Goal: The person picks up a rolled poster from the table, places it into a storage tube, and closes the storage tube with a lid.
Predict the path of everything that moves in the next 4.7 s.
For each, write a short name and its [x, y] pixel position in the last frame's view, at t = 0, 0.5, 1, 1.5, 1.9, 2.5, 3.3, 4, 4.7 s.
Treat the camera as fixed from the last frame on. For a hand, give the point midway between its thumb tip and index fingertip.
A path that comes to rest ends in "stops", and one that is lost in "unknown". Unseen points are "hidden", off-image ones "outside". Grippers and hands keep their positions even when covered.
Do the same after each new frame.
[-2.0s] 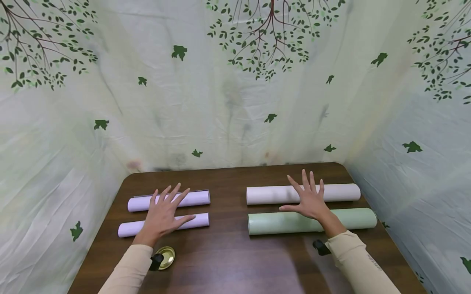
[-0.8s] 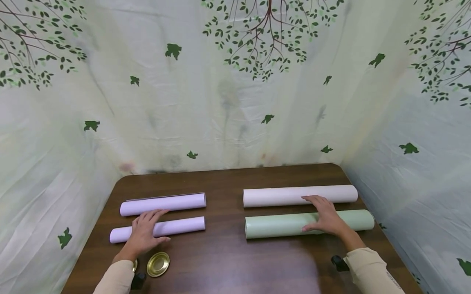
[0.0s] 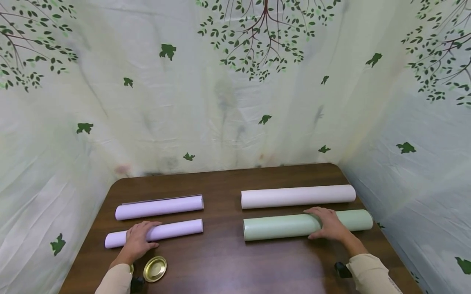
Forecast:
thin rolled lavender poster: [155, 233] [154, 235] [155, 235] [153, 235] [151, 233] [151, 228] [153, 220] stops
left hand: [153, 234] [154, 235] [153, 234] [152, 234] [150, 232] [151, 227] [152, 219] stops

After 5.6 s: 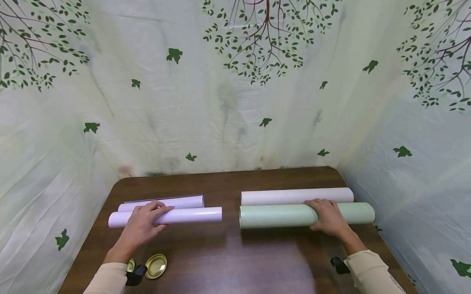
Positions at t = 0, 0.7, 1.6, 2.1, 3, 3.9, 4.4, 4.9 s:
thin rolled lavender poster: [166, 216] [172, 216] [183, 214] [187, 213] [201, 211] [212, 207] [222, 206] [228, 204]
pale green storage tube: [308, 215] [307, 211] [307, 207] [305, 205] [304, 204] stops
left hand: [164, 217] [170, 217] [178, 214] [181, 213] [195, 211] [207, 208] [216, 208] [225, 205]
right hand: [300, 215] [299, 211] [299, 207] [297, 206] [297, 204] stops

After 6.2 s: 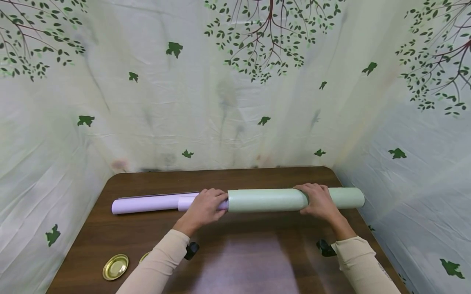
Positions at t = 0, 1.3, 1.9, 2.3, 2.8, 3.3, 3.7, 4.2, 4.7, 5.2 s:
thin rolled lavender poster: [222, 204] [210, 205] [209, 205] [208, 204] [208, 205] [209, 206] stops
left hand: [221, 204] [174, 199] [174, 205] [175, 205] [176, 203] [181, 205] [183, 206] [186, 206] [193, 205] [197, 204]

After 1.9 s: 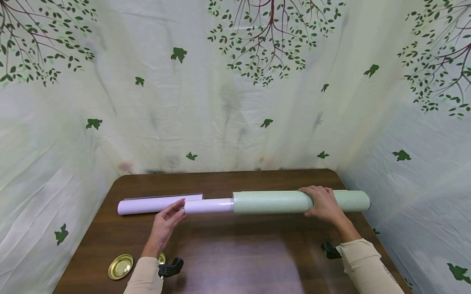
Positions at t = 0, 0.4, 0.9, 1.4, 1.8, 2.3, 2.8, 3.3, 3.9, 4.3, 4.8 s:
pale green storage tube: [302, 202] [301, 202] [299, 203] [296, 204] [295, 204] [292, 203] [292, 203] stops
left hand: [178, 206] [178, 205] [179, 203] [185, 206] [186, 206] [189, 206] [196, 205] [200, 205] [207, 207] [210, 207] [212, 207]
right hand: [294, 202] [293, 202] [292, 203] [290, 204] [289, 204] [286, 202] [286, 203] stops

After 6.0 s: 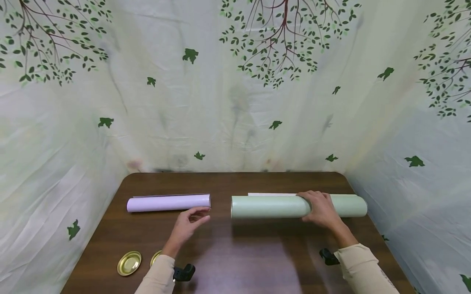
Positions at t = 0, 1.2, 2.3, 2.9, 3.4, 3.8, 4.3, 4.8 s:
round gold metal lid: [157, 260] [157, 260] [168, 255] [182, 244] [193, 233] [202, 224] [214, 215] [218, 211]
left hand: [203, 213] [165, 258] [169, 256] [182, 243] [192, 230] [199, 223] [209, 216] [212, 213]

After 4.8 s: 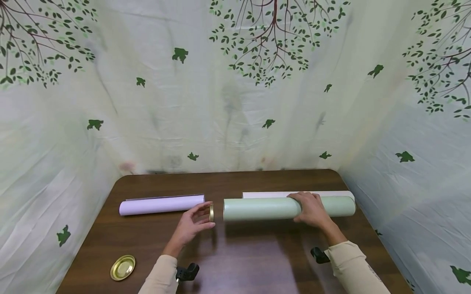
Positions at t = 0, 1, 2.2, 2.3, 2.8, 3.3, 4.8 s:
round gold metal lid: [211, 212] [219, 211] stops
left hand: [206, 213] [213, 210] stops

